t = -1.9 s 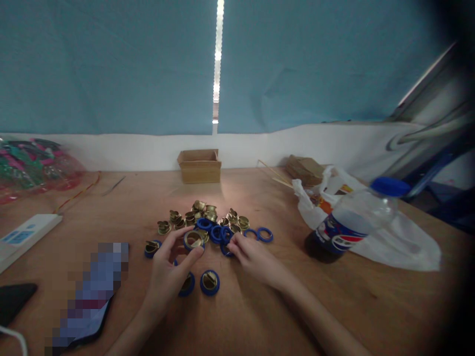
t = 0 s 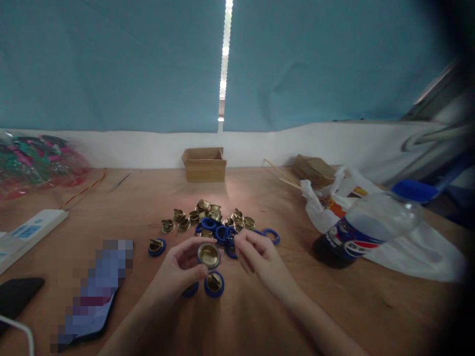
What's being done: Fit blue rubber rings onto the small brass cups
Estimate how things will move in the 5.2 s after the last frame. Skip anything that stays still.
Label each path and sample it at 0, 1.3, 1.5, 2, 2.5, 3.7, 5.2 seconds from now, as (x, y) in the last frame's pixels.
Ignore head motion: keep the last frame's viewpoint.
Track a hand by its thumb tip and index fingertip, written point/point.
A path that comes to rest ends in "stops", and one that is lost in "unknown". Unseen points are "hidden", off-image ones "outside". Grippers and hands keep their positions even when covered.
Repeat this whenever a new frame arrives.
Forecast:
left hand: (214, 269)/(215, 242) (225, 279)/(220, 249) (224, 278)/(220, 249) (224, 279)/(221, 249) (224, 278)/(221, 249) (222, 281)/(217, 250) (220, 272)/(217, 243)
right hand: (234, 236)/(241, 258) (224, 243)/(226, 257) (224, 246)/(224, 260) (224, 243)/(226, 260) (225, 245)/(224, 258) (224, 271)/(226, 276) (233, 248)/(226, 251)

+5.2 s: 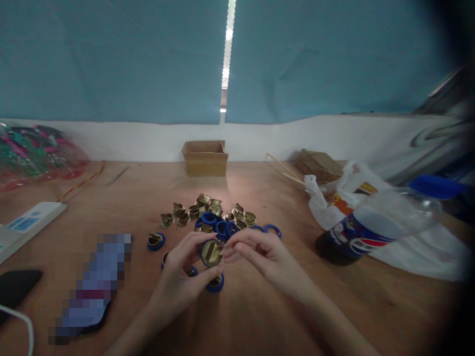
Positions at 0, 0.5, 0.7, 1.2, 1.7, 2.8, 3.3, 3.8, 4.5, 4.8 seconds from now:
brass cup with blue ring: (212, 253) (210, 255) (213, 258) (212, 260) (212, 264) (211, 264) (209, 263) (210, 257) (178, 226) (182, 236)
left hand: (220, 268)/(218, 238) (219, 269)/(217, 239) (223, 275)/(218, 242) (224, 280)/(216, 248) (225, 282)/(220, 252) (218, 275)/(210, 267) (217, 273)/(211, 267) (218, 267)/(212, 249) (188, 233)/(181, 211) (189, 241)/(184, 229)
right hand: (234, 244)/(226, 247) (229, 254)/(230, 260) (225, 259)/(226, 266) (218, 269)/(226, 268) (216, 277)/(229, 271) (219, 273)/(222, 283) (216, 274)/(218, 281) (221, 254)/(225, 257) (233, 244)/(235, 250) (232, 241)/(234, 249)

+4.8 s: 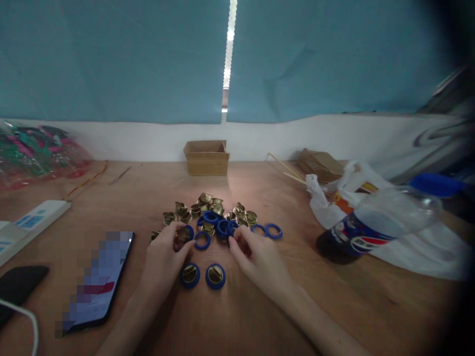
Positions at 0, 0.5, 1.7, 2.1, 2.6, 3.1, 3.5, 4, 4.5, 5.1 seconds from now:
blue rubber ring: (202, 240) (202, 240) (204, 233) (195, 228) (199, 231) (197, 234) (198, 243) (199, 255) (192, 246) (192, 246)
small brass cup: hidden hidden hidden hidden (232, 209) (232, 207) (214, 240) (213, 243) (209, 240) (207, 240)
blue rubber ring: hidden hidden hidden hidden hidden (249, 195) (244, 211) (236, 237) (234, 243) (236, 233)
left hand: (191, 239)/(186, 227) (184, 240)/(184, 231) (203, 242)/(210, 230) (191, 234)/(199, 217) (203, 239)/(200, 226) (205, 238)/(200, 225) (195, 236)/(206, 242) (216, 256)/(219, 233) (209, 245)/(210, 231) (204, 239)/(212, 232)
right hand: (233, 239)/(236, 247) (233, 239)/(234, 234) (238, 229)/(239, 231) (241, 222)/(240, 221) (237, 214)/(228, 217) (241, 203)/(235, 210) (228, 236)/(220, 238) (231, 246)/(222, 243) (223, 246)/(217, 244) (237, 241)/(240, 241)

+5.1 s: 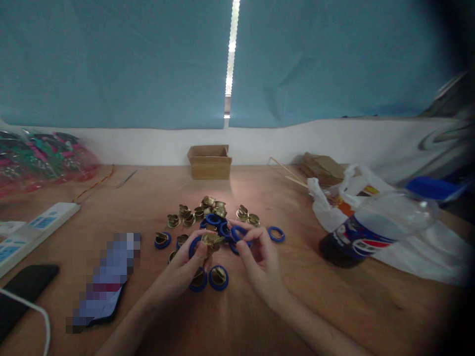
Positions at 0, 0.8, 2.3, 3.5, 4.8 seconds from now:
blue rubber ring: (196, 247) (201, 256) (201, 259) (194, 252) (193, 248)
small brass cup: (211, 241) (221, 257) (225, 252) (218, 256) (218, 244)
blue rubber ring: (239, 234) (223, 259) (225, 248) (218, 251) (217, 244)
left hand: (208, 240)/(215, 234) (214, 254)/(225, 245) (217, 250)/(221, 256) (212, 244)/(214, 254) (209, 238)/(213, 232)
right hand: (240, 242)/(242, 242) (220, 272)/(226, 237) (220, 266)/(221, 236) (224, 250)/(213, 247) (223, 244)/(220, 244)

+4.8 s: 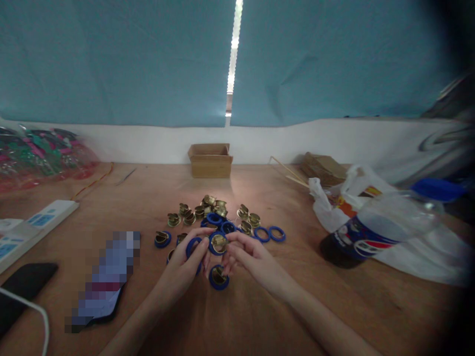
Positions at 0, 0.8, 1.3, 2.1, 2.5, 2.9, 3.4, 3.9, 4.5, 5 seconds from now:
blue rubber ring: (194, 247) (202, 257) (203, 256) (195, 248) (198, 254) (192, 253) (177, 240) (183, 243) (185, 244) (189, 248)
small brass cup: (218, 243) (220, 245) (220, 243) (224, 240) (218, 240) (211, 241) (194, 226) (199, 231) (201, 232) (205, 236)
blue rubber ring: (217, 243) (221, 247) (221, 246) (225, 235) (216, 247) (211, 241) (194, 226) (199, 231) (201, 232) (205, 236)
left hand: (209, 238)/(214, 232) (220, 252)/(221, 257) (219, 251)/(215, 266) (213, 242)/(217, 241) (220, 252)/(222, 240) (219, 251)/(214, 231) (204, 232)/(195, 219) (207, 237)/(200, 222) (207, 240)/(201, 222) (210, 244)/(205, 226)
right hand: (224, 244)/(221, 244) (231, 238)/(233, 250) (227, 238)/(227, 254) (233, 242)/(227, 246) (230, 257)/(221, 246) (236, 248)/(229, 238) (231, 242)/(225, 242) (211, 243)/(215, 240) (210, 243)/(208, 239) (220, 236)/(228, 246)

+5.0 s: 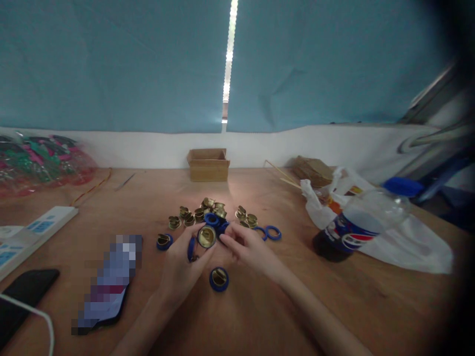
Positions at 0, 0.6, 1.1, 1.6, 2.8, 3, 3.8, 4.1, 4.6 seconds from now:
blue rubber ring: (192, 248) (204, 259) (207, 263) (209, 264) (210, 269) (206, 262) (202, 258) (200, 257) (204, 260)
small brass cup: (206, 236) (215, 247) (217, 252) (217, 254) (217, 256) (219, 252) (221, 253) (217, 249) (213, 253)
blue rubber ring: (206, 236) (216, 245) hidden hidden hidden (218, 252) (220, 255) (217, 249) (216, 249)
left hand: (211, 243)/(206, 226) (215, 254)/(216, 238) (214, 258)/(217, 240) (214, 255)/(217, 241) (217, 255)/(219, 245) (220, 258)/(218, 242) (227, 262)/(222, 249) (218, 259)/(217, 244) (217, 258)/(215, 243)
right hand: (221, 235)/(229, 245) (224, 242)/(228, 250) (221, 244)/(228, 254) (221, 245)/(226, 256) (218, 249)/(227, 258) (220, 240)/(226, 254) (222, 241)/(228, 250) (220, 254)/(221, 261) (223, 254)/(221, 259)

